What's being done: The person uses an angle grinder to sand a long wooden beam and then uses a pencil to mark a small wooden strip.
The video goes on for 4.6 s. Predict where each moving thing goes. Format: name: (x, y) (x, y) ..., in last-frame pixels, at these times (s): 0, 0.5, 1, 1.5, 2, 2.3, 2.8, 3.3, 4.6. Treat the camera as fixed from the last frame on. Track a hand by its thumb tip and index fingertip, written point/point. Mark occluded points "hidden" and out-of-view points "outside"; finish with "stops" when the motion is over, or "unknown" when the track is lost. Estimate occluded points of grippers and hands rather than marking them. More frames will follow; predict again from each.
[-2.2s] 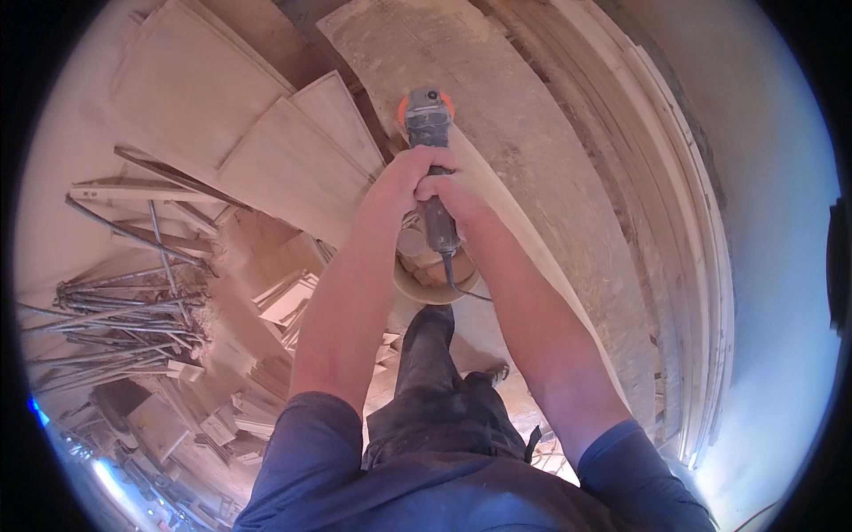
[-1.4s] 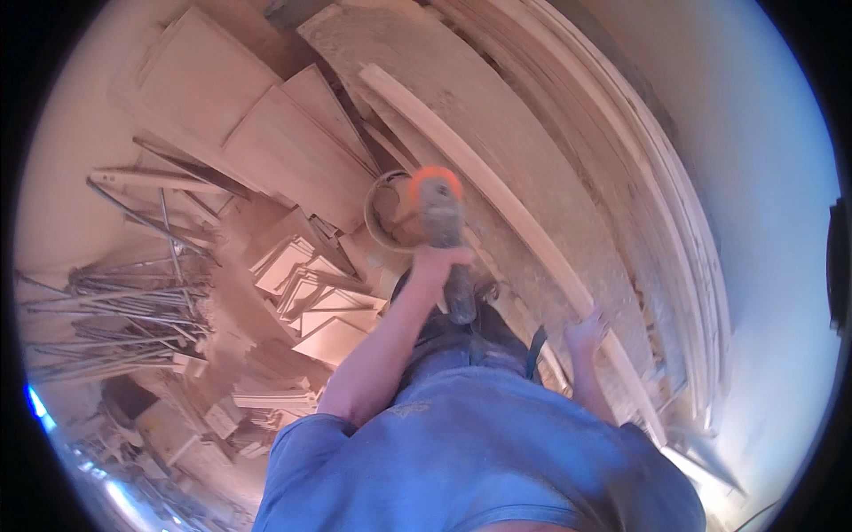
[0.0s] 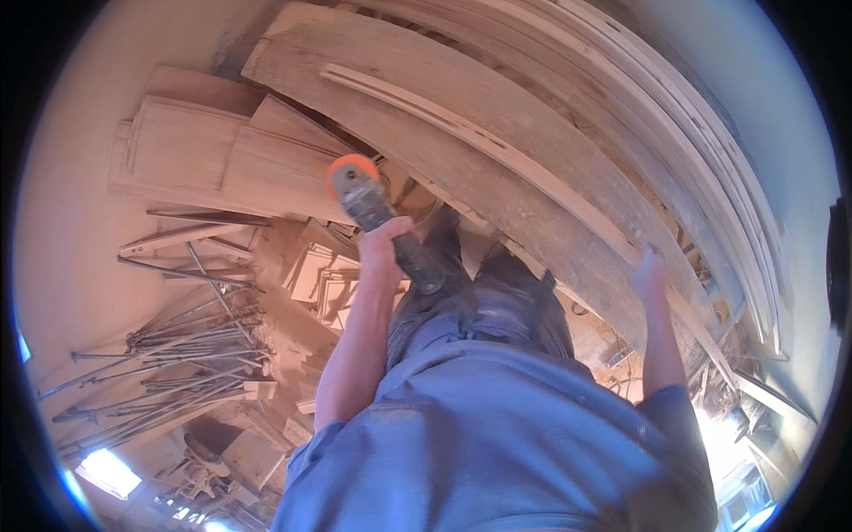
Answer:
angle grinder with orange disc: (383, 223) (419, 142) (349, 106) (348, 106) (428, 151) (544, 237) (502, 188) (356, 94) (604, 280)
left hand: (406, 222)/(406, 223) (438, 146)/(436, 149) (363, 98)/(364, 103) (358, 89)/(362, 96) (446, 144)/(447, 153) (559, 250)/(553, 252) (519, 196)/(517, 201) (363, 80)/(368, 87) (610, 290)/(602, 289)
right hand: (637, 261)/(642, 243) (420, 161)/(422, 164) (348, 116)/(355, 122) (346, 115)/(359, 113) (425, 170)/(432, 171) (534, 267)/(527, 266) (494, 221)/(490, 224) (352, 107)/(362, 105) (595, 306)/(591, 293)

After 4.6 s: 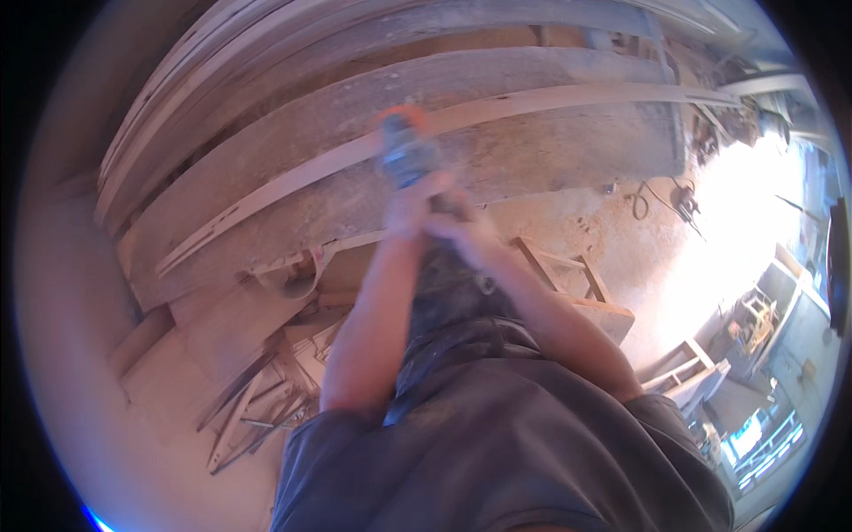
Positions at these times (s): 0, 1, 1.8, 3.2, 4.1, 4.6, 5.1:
angle grinder with orange disc: (423, 180) (634, 148) (604, 187) (704, 154) (704, 146) (707, 156) (663, 148)
long slotted wooden beam: (373, 144) (373, 144) (409, 134) (407, 138) (388, 150) stops
left hand: (441, 180)/(442, 184) (641, 150)/(626, 145) (386, 170)/(373, 139) (589, 126)/(582, 94) (714, 156)/(706, 156) (718, 166)/(710, 164) (681, 161)/(671, 159)
right hand: (427, 221)/(427, 204) (641, 169)/(629, 172) (607, 238)/(603, 215) (700, 183)/(693, 177) (700, 179)/(691, 166) (701, 183)/(696, 173) (663, 196)/(654, 183)

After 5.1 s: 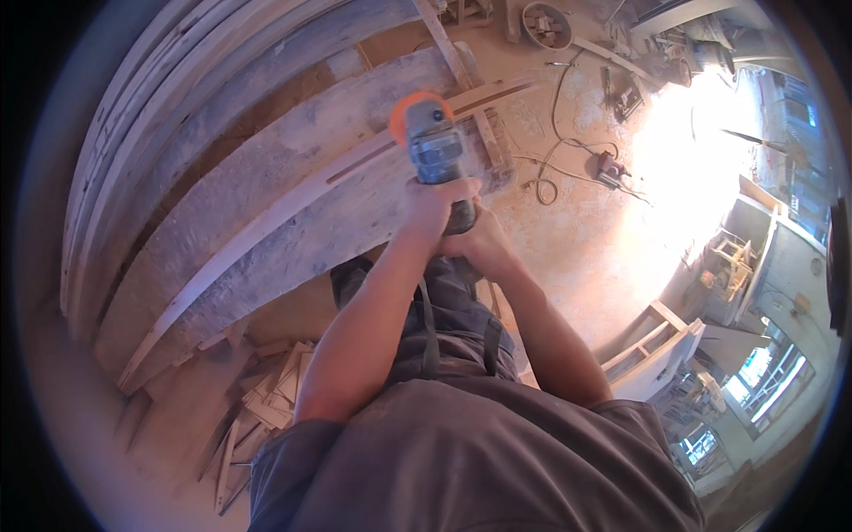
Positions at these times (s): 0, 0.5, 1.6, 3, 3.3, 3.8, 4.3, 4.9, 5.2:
angle grinder with orange disc: (443, 173) (233, 300) (442, 179) (308, 257) (222, 305) (151, 362) (142, 390) (160, 354) (150, 355)
long slotted wooden beam: (253, 233) (253, 233) (253, 233) (253, 233) (253, 233) (253, 233) (184, 290) (119, 392) (119, 392)
left hand: (473, 182)/(465, 181) (246, 294)/(253, 292) (470, 177)/(466, 180) (330, 258)/(334, 248) (227, 313)/(230, 309) (147, 360)/(151, 358) (138, 386)/(141, 382) (157, 355)/(161, 352) (145, 356)/(149, 352)
right hand: (442, 246)/(445, 222) (278, 338)/(281, 311) (454, 243)/(454, 221) (326, 319)/(328, 305) (257, 346)/(255, 329) (167, 382)/(166, 360) (166, 344)/(150, 324) (180, 330)/(173, 316) (153, 363)/(158, 354)

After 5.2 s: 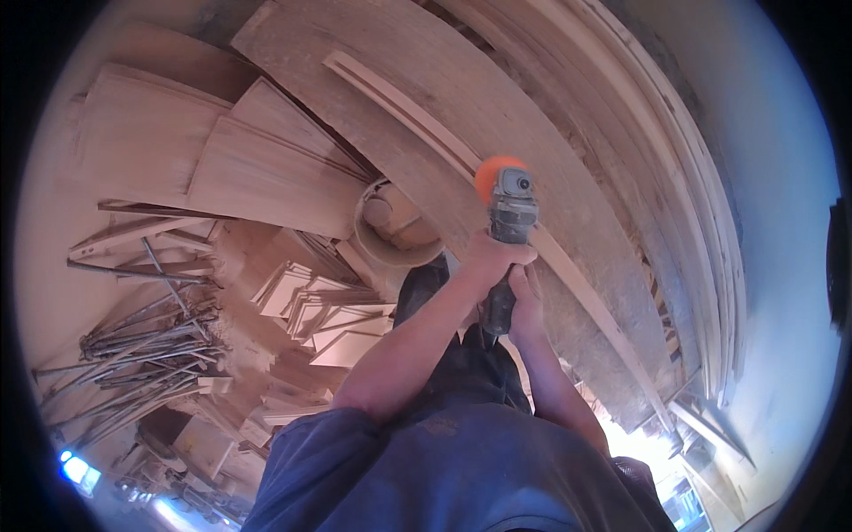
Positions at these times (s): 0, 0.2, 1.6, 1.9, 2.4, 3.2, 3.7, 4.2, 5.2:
angle grinder with orange disc: (507, 239) (461, 196) (475, 332) (475, 366) (450, 387) (460, 365) (578, 340) (578, 340) (424, 186)
long slotted wooden beam: (562, 263) (562, 263) (575, 281) (596, 281) (593, 274) (602, 287) (588, 259) (588, 259) (569, 249)
left hand: (529, 251)/(521, 247) (486, 202)/(483, 203) (483, 311)/(483, 312) (470, 339)/(469, 342) (448, 364)/(447, 360) (470, 345)/(462, 337) (579, 308)/(564, 307) (576, 301)/(564, 298) (442, 187)/(415, 186)
right hand: (518, 266)/(507, 254) (477, 218)/(470, 211) (597, 321)/(614, 296) (611, 315)/(626, 294) (629, 325)/(634, 310) (620, 355)/(643, 343) (541, 393)/(543, 362) (566, 380)/(537, 367) (622, 342)/(645, 330)

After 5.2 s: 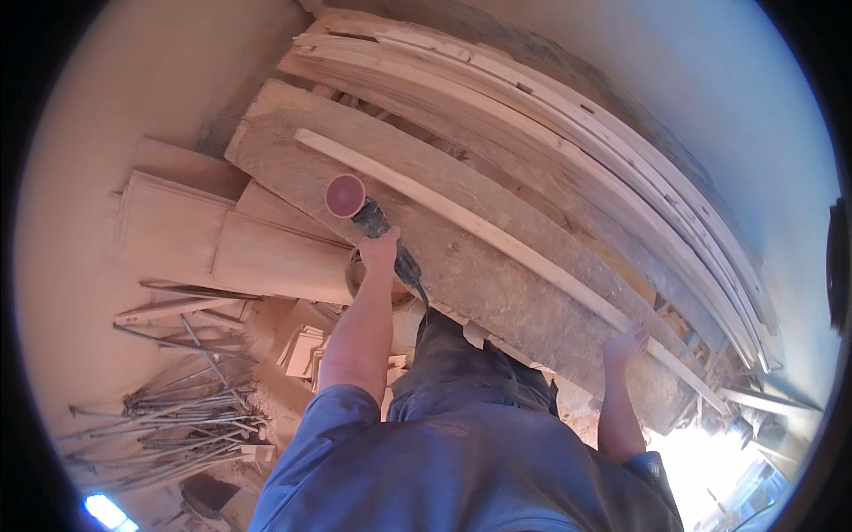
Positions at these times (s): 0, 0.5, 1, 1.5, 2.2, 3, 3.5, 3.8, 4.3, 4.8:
long slotted wooden beam: (532, 261) (542, 263) (535, 208) (604, 176) stops
long cracked wooden beam: (606, 153) (606, 153) (606, 153) (606, 153) (583, 157) (552, 182) (577, 239) (709, 406) (676, 526) outside
left hand: (394, 232)/(378, 237) (526, 237)/(513, 245) (482, 152)/(477, 159) (508, 153)/(490, 141) (551, 92)/(534, 86) (446, 157)/(455, 149) (526, 197)/(525, 143) (568, 394)/(599, 355) (533, 494)/(572, 470) outside
right hand: (617, 338)/(638, 319) (635, 342)/(640, 329) (629, 266)/(634, 247) (659, 234)/(673, 210) (693, 236)/(686, 214) (701, 338)/(687, 301) (631, 424)/(647, 389) (667, 464)/(694, 455) outside outside

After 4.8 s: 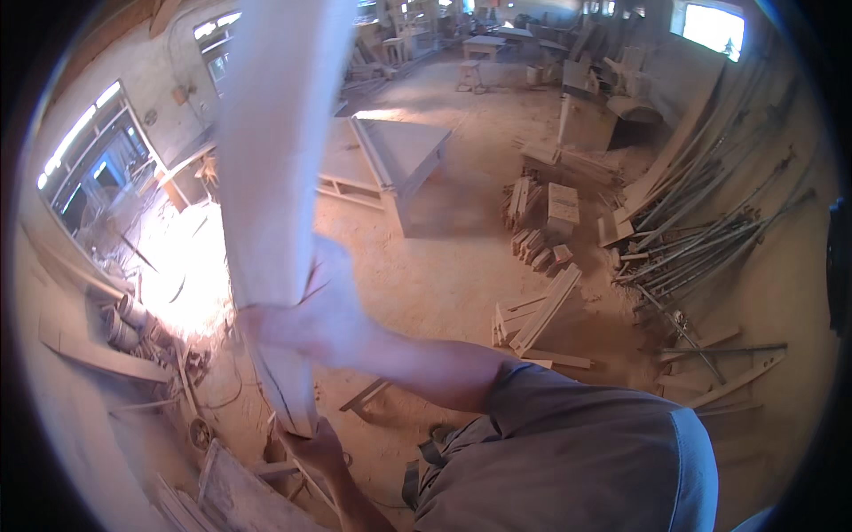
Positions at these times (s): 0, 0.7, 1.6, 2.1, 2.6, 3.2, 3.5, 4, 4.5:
long cracked wooden beam: (273, 273) (465, 283) outside outside outside outside outside (216, 483) hidden
left hand: (312, 421)/(281, 414) (365, 439)/(327, 396) outside outside outside outside outside (190, 474)/(190, 473) (110, 257)/(114, 241)
right hand: (244, 318)/(241, 276) (502, 207)/(499, 190) outside (399, 468)/(399, 473) (497, 433)/(494, 425) (480, 419)/(485, 409) (368, 379)/(364, 374) (331, 331)/(329, 327) (324, 344)/(330, 341)

